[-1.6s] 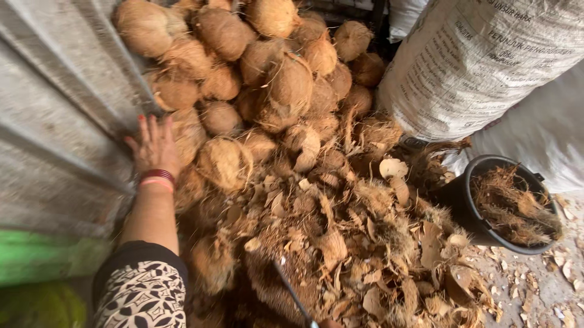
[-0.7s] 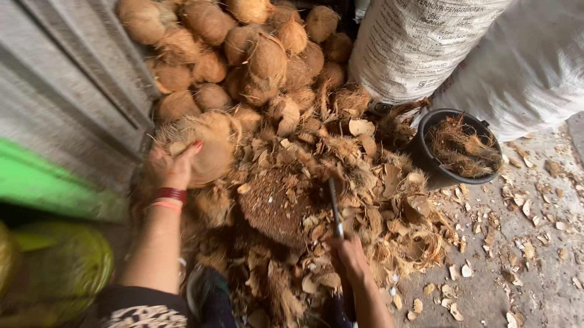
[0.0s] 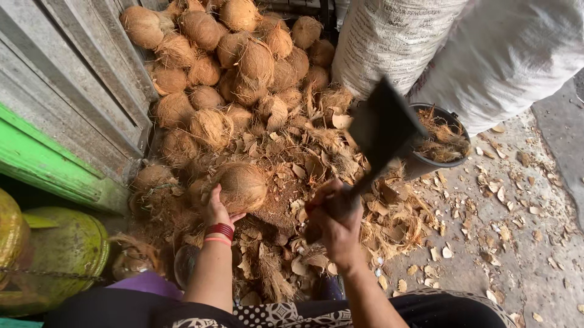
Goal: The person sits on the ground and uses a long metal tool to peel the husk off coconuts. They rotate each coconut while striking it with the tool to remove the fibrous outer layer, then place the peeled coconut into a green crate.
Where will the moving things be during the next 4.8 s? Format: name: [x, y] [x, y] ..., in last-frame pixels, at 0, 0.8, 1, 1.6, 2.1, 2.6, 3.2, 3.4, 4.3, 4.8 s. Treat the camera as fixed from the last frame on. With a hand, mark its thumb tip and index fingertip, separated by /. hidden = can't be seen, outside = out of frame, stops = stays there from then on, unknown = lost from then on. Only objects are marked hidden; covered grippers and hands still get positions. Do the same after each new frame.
brown husked coconut: [240, 188] [238, 198] [235, 193] [245, 191] [257, 188] [269, 183] [249, 197] [256, 197] [245, 210] [243, 195]
machete with wooden handle: [372, 150] [274, 205] [266, 205] [293, 200] [291, 197] [314, 186] [345, 108] [291, 209] [278, 212] [273, 211]
left hand: [217, 186]/[210, 191] [232, 167]/[212, 178] [231, 161]/[217, 168] [256, 201]/[237, 170] [270, 200]/[250, 168] [272, 203]/[260, 160] [248, 223]/[238, 180] [253, 225]/[248, 183] [259, 213]/[235, 186] [253, 222]/[235, 176]
right hand: [316, 216]/[320, 210] [263, 243]/[266, 240] [258, 248]/[264, 244] [284, 231]/[284, 230] [283, 224]/[287, 214] [299, 212]/[308, 203] [308, 213]/[310, 201] [284, 237]/[285, 231] [276, 246]/[277, 245] [281, 236]/[279, 229]

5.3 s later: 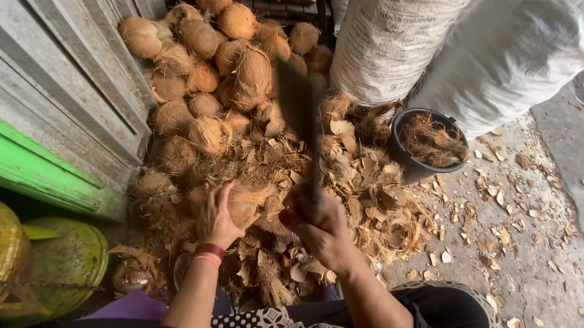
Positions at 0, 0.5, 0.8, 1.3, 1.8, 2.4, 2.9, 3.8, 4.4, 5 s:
brown husked coconut: [243, 206] [222, 222] [228, 218] [240, 211] [248, 201] [233, 203] [191, 200] [241, 209] [247, 207] [247, 205]
machete with wooden handle: [304, 128] [264, 227] [260, 195] [269, 203] [284, 213] [323, 186] [276, 220] [271, 188] [295, 203] [273, 215]
left hand: [246, 235]/[229, 187] [239, 225]/[211, 199] [239, 240]/[226, 194] [249, 219]/[226, 189] [263, 220]/[246, 183] [249, 213]/[219, 183] [180, 196]/[183, 195] [249, 232]/[233, 186] [258, 228]/[240, 187] [262, 228]/[244, 187]
right hand: [293, 231]/[295, 225] [278, 249]/[270, 243] [267, 245]/[264, 239] [282, 250]/[279, 246] [287, 246]/[286, 244] [320, 222]/[318, 218] [287, 261]/[282, 262] [275, 253]/[279, 253] [277, 250]/[273, 246] [281, 253]/[276, 255]

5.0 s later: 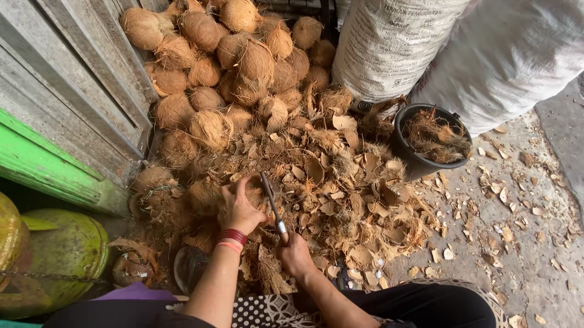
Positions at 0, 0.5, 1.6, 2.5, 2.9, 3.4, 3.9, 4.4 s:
brown husked coconut: [248, 197] [244, 197] [237, 197] [242, 202] [241, 205] [239, 202] [242, 200] [237, 203]
machete with wooden handle: [274, 208] [266, 200] [263, 199] [260, 189] [275, 206] [263, 208] [266, 215] [289, 203]
left hand: [263, 220]/[246, 179] [270, 212]/[246, 177] [257, 213]/[223, 183] [253, 204]/[219, 181] [254, 210]/[220, 181] [254, 201]/[223, 177] [259, 215]/[234, 174] [247, 218]/[226, 178]
right hand: [282, 245]/[276, 247] [287, 239]/[283, 239] [273, 239]/[269, 238] [281, 247]/[281, 247] [284, 245]/[281, 243] [276, 250]/[272, 244] [276, 255]/[275, 249] [293, 240]/[288, 241]

